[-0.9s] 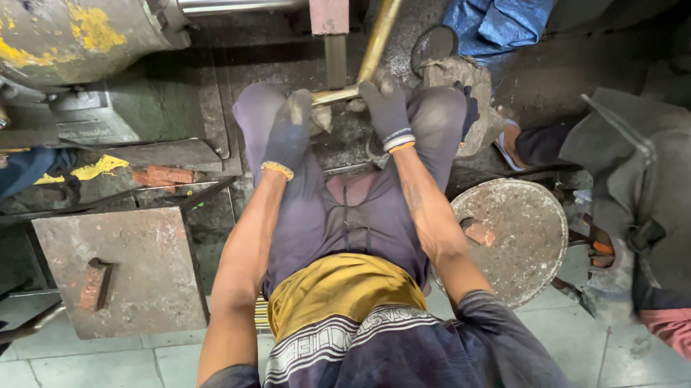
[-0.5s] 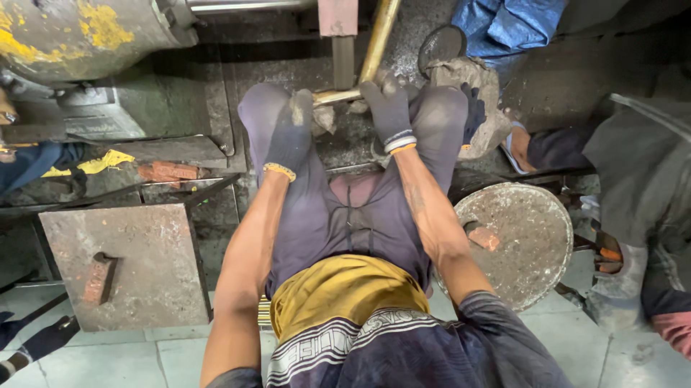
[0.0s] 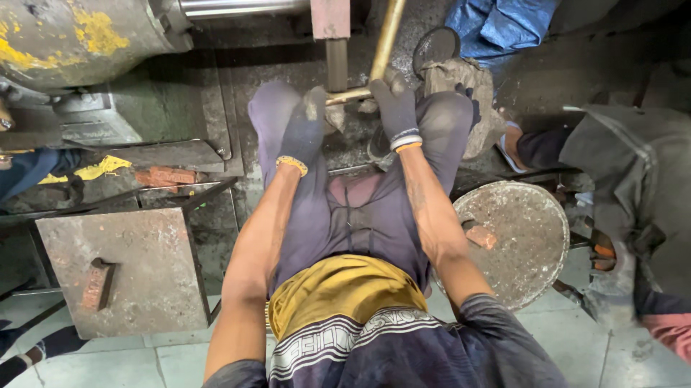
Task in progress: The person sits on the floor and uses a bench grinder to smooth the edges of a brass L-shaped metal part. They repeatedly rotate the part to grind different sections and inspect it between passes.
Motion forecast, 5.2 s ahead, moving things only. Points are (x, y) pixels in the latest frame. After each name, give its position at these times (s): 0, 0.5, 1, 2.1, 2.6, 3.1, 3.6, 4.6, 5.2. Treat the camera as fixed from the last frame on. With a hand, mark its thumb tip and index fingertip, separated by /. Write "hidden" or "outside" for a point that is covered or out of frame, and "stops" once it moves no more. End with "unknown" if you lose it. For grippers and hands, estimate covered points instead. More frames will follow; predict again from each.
L-shaped brass part: (381, 58) (369, 59) (376, 56) (374, 59) (370, 58) (376, 58) (419, 111) (442, 189) (448, 147)
left hand: (319, 95)/(318, 96) (308, 98)/(308, 96) (319, 93)/(321, 93) (318, 97)/(320, 97) (316, 97)/(314, 95) (323, 94)/(321, 95) (326, 144)/(329, 139) (319, 165)/(326, 151) (318, 146)/(324, 134)
right hand: (375, 83)/(374, 72) (363, 80)/(363, 75) (371, 78)/(371, 72) (371, 77)/(368, 71) (369, 74)/(366, 71) (373, 81)/(369, 75) (393, 138)/(400, 130) (405, 182)/(411, 168) (396, 146)/(400, 139)

